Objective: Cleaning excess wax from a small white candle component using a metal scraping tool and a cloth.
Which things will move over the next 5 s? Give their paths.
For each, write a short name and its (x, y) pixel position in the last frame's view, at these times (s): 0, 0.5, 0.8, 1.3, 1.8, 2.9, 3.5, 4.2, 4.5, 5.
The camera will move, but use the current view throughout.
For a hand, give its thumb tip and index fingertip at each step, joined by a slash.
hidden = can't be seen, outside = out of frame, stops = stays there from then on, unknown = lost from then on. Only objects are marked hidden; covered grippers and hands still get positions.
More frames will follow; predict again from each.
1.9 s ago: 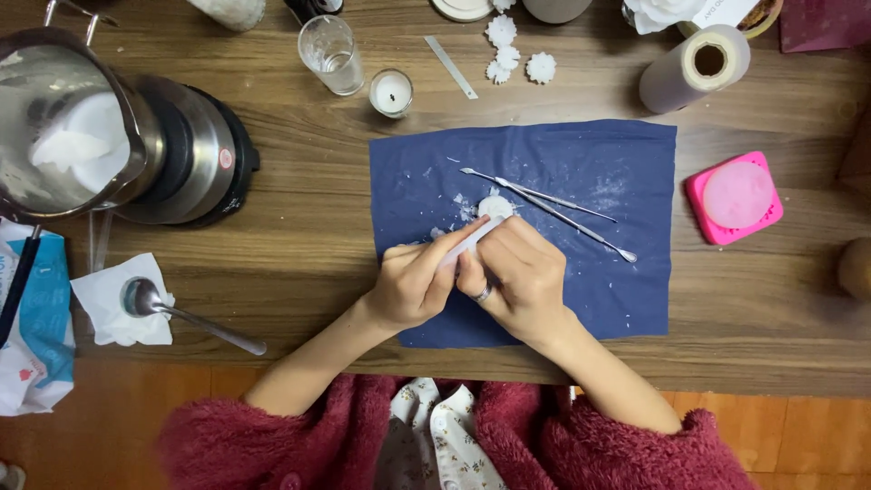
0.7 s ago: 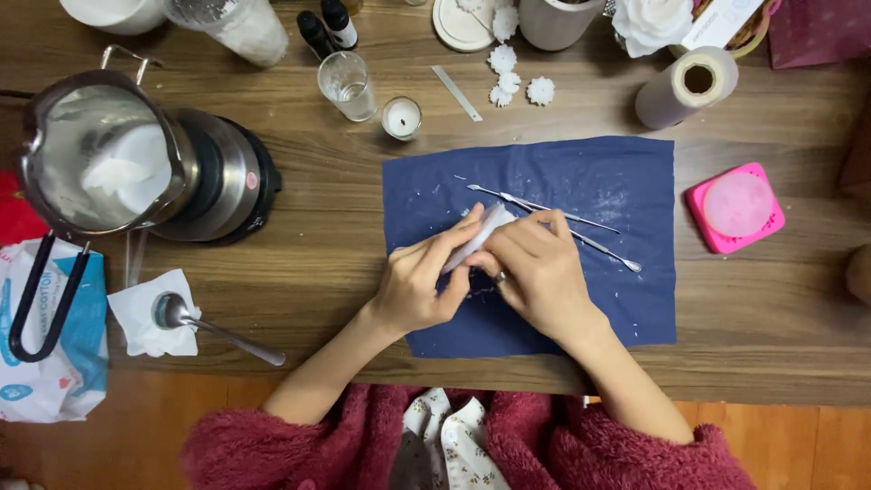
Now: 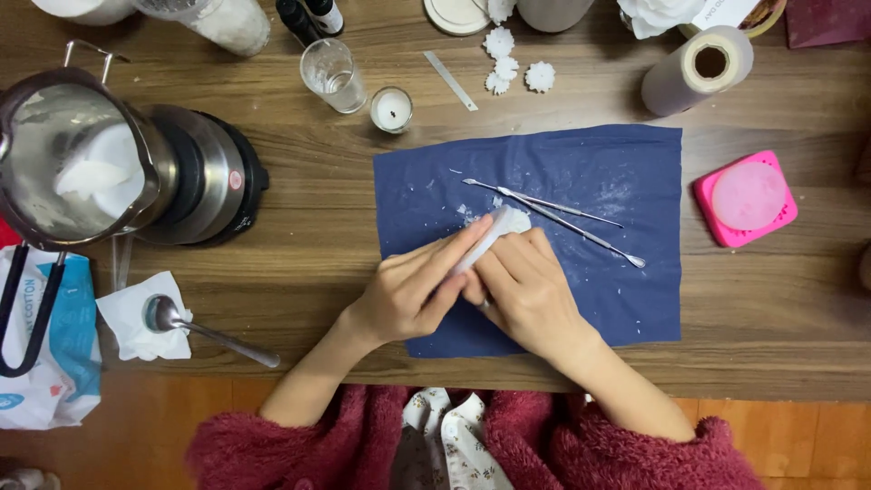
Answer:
round translucent plastic lid: (480, 244) (479, 259) (338, 214) (433, 233) (406, 198) (496, 225) (500, 228) (473, 264) (462, 260) (471, 255)
thin white wax piece: hidden hidden (337, 207) (264, 210) (16, 168) hidden hidden hidden hidden hidden
left hand: (471, 270)/(486, 224) (444, 269)/(473, 250) (270, 208)/(312, 210) (391, 203)/(397, 177) (387, 208)/(400, 179) (476, 258)/(484, 227) (477, 251)/(495, 218) (485, 295)/(492, 241) (472, 299)/(465, 258) (493, 335)/(501, 195)
right hand: (464, 265)/(477, 277) (460, 282)/(477, 301) (484, 282)/(497, 293) (281, 270)/(276, 244) (384, 227)/(399, 224) (488, 241)/(499, 252) (475, 264)/(507, 246) (459, 293)/(479, 301) (454, 295)/(464, 308) (465, 287)/(483, 291)

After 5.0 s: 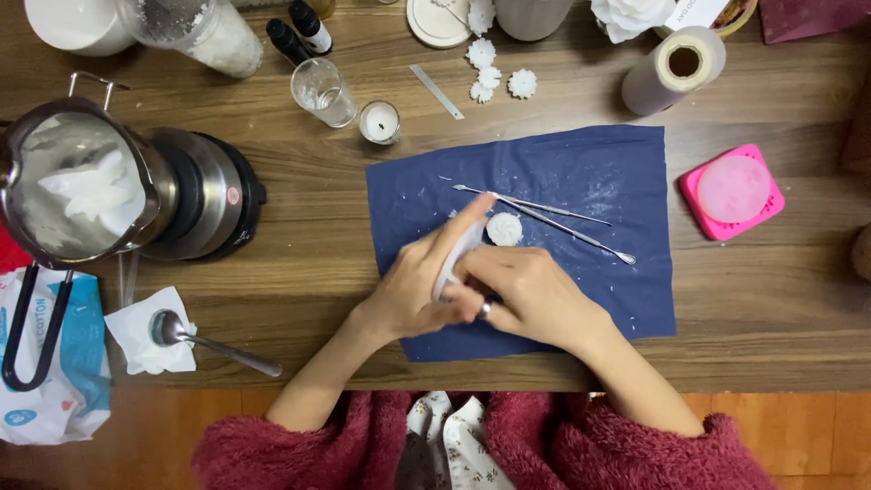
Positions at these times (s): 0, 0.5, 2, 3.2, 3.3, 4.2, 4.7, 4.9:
round translucent plastic lid: (459, 256) (490, 241) (486, 239) (480, 233) (482, 238) (476, 238) (463, 254) (458, 257)
left hand: (479, 332)/(486, 197) (463, 247)/(491, 209) (449, 258)/(477, 228) (464, 256)/(479, 222) (461, 253)/(482, 230) (464, 252)/(475, 233) (451, 259)/(453, 263) (438, 260)/(450, 262)
right hand: (454, 288)/(473, 291) (465, 260)/(491, 278) (461, 256)/(481, 278) (470, 249)/(487, 263) (466, 252)/(484, 268) (464, 257)/(481, 255) (453, 263)/(472, 282) (459, 266)/(476, 284)

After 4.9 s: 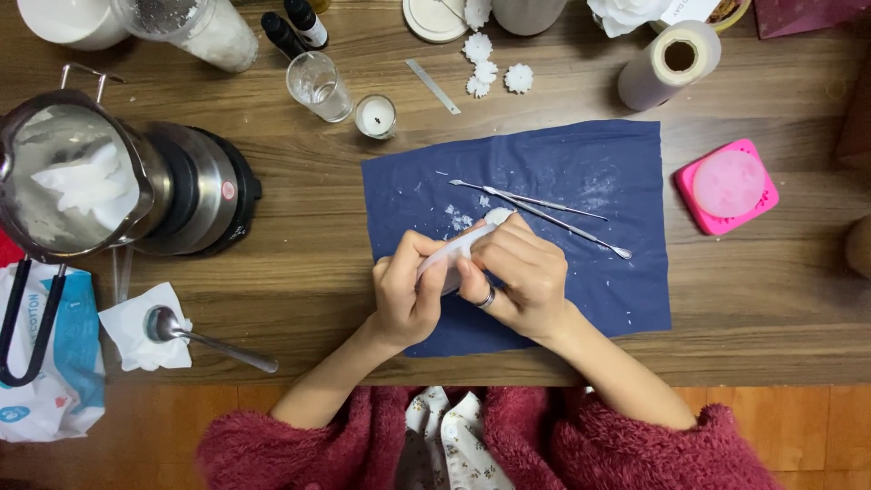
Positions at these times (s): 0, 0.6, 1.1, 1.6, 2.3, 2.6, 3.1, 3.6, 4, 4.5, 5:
round translucent plastic lid: (455, 252) (464, 233) (468, 243) (473, 233) (451, 252) (449, 264) (446, 277) (448, 299) (437, 295) (436, 287) (435, 279)
thin white wax piece: hidden hidden hidden hidden hidden hidden (442, 291) (459, 276) (461, 262) (399, 238) (317, 207)
left hand: (435, 255)/(446, 258) (460, 273)/(464, 239) (444, 250)/(475, 226) (440, 244)/(471, 218) (454, 289)/(465, 234) (433, 306)/(458, 256) (425, 295)/(473, 260) (437, 295)/(492, 257) (418, 293)/(485, 239) (459, 321)/(487, 247) (431, 275)/(479, 233)
right hand: (455, 261)/(473, 279) (468, 243)/(486, 252) (456, 257)/(477, 277) (457, 259)/(473, 267) (446, 289)/(453, 293) (441, 300)/(450, 309) (445, 298)/(459, 309) (464, 294)/(475, 312) (450, 298)/(470, 311) (437, 301)/(462, 298) (445, 281)/(464, 299)

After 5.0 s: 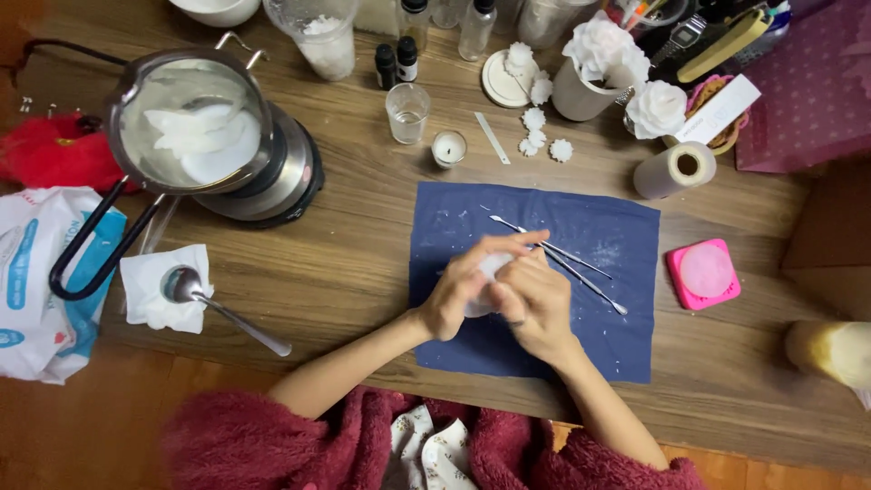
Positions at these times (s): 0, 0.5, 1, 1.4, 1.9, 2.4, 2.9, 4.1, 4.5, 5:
round translucent plastic lid: (487, 282) (480, 258) (474, 237) (491, 236) (491, 262) (490, 257) (494, 268) (496, 268) (498, 270) (498, 276)
metal scraping tool with spoon tip: (574, 274) (574, 274) (574, 274) (555, 255) (577, 249) (574, 285) (572, 294) (599, 296) (577, 291) (569, 304)
thin white wax piece: (408, 197) (343, 136) (220, 127) (220, 127) hidden hidden hidden hidden hidden hidden
left hand: (495, 274)/(536, 250) (465, 239)/(460, 214) (449, 208)/(495, 187) (480, 220)/(503, 189) (504, 255)/(492, 269) (501, 257)/(499, 255) (502, 271)/(504, 262) (496, 269)/(504, 257) (506, 271)/(509, 259) (507, 274)/(515, 267)
right hand: (496, 285)/(500, 308) (365, 190)/(355, 169) (565, 204)/(582, 237) (553, 268)/(570, 260) (585, 255)/(591, 257) (574, 270)/(567, 275) (566, 276)/(559, 282) (586, 280)/(581, 275) (569, 277)/(563, 276) (557, 288)/(551, 289)

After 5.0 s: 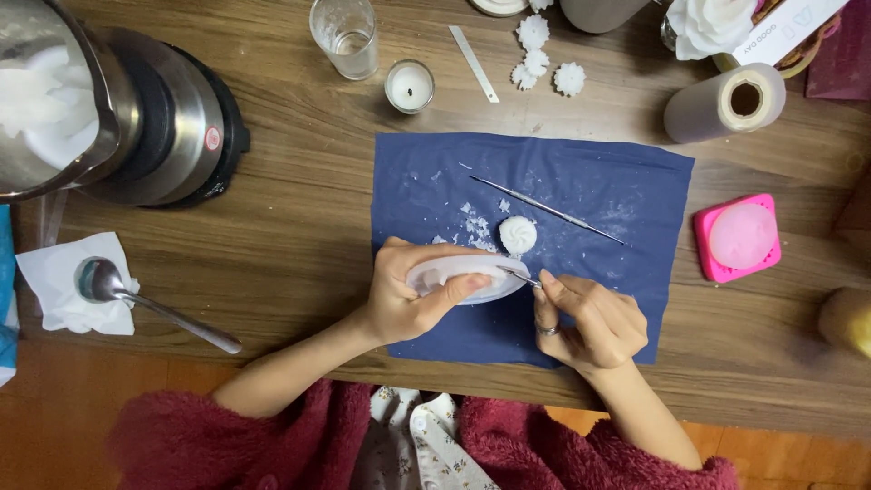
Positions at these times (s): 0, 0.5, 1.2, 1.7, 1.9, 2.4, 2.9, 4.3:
metal scraping tool with spoon tip: (561, 294) (560, 305) (567, 297) (566, 304) (581, 300) (580, 301) (578, 301) (565, 307)
left hand: (479, 276)/(491, 264) (482, 286)/(501, 271) (468, 282)/(481, 263) (481, 294)/(496, 280) (476, 288)/(494, 271) (481, 285)/(496, 265) (478, 282)/(489, 260) (482, 293)/(495, 286)
right hand: (545, 283)/(538, 282) (553, 293)/(543, 291) (549, 286)/(548, 287) (537, 300)/(539, 295) (566, 292)/(563, 289) (562, 287)/(557, 290) (562, 289)/(553, 287) (544, 293)/(541, 296)

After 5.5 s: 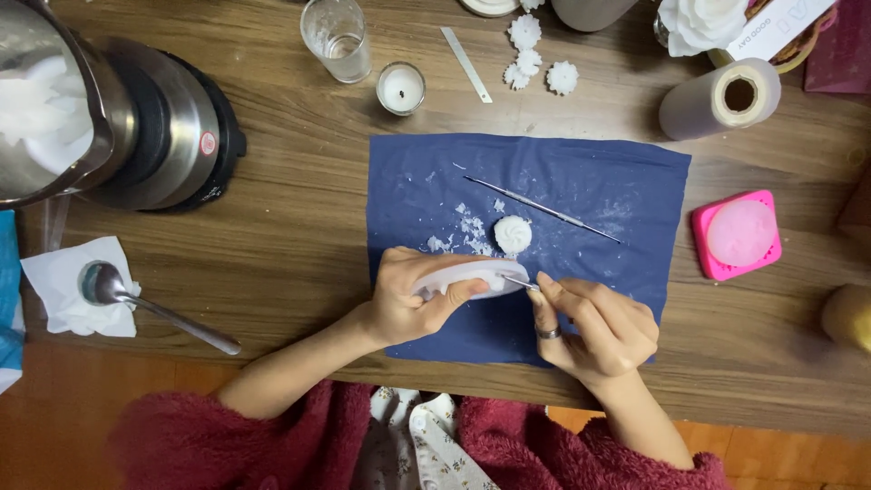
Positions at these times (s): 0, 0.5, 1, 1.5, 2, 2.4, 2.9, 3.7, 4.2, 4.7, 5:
round translucent plastic lid: (471, 279) (478, 285) (480, 272) (471, 273) (476, 280) (477, 284) (480, 297) (474, 281) (475, 283) stops
metal scraping tool with spoon tip: (562, 298) (563, 302) (576, 313) (578, 292) (575, 299) (570, 305) (565, 312) (585, 301) (568, 301) (566, 308) (563, 308)
left hand: (477, 281)/(488, 265) (485, 288)/(497, 275) (483, 276)/(495, 261) (480, 281)/(493, 262) (480, 286)/(497, 263) (482, 285)/(505, 266) (485, 298)/(510, 282) (480, 284)/(505, 264) (486, 287)/(502, 263) (489, 289)/(511, 266) (489, 291)/(509, 266)
right hand: (538, 288)/(539, 286) (540, 289)/(538, 289) (539, 291)/(535, 291) (554, 277)/(555, 281) (547, 286)/(550, 285) (546, 291)/(545, 290) (545, 300)/(540, 298) (570, 294)/(569, 285) (542, 289)/(546, 285) (542, 296)/(545, 291) (540, 295)/(542, 293)

